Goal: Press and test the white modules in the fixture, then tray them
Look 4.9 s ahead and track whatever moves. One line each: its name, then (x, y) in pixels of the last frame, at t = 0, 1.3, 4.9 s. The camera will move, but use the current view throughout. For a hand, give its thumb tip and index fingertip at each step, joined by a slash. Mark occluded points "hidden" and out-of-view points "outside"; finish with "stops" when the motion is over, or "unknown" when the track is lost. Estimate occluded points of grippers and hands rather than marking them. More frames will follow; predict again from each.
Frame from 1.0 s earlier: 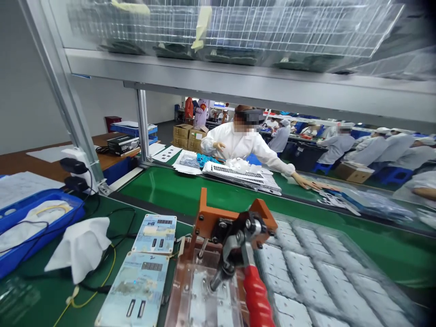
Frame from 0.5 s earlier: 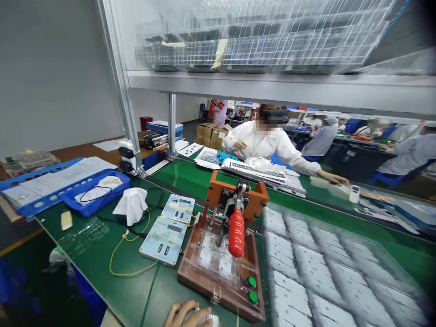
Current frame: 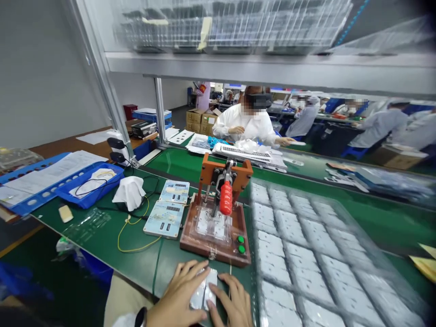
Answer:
left hand: (204, 315)/(213, 273) (206, 317)/(212, 273) (199, 294)/(205, 273)
right hand: (213, 303)/(211, 290) (231, 286)/(226, 268) (389, 286)/(379, 283)

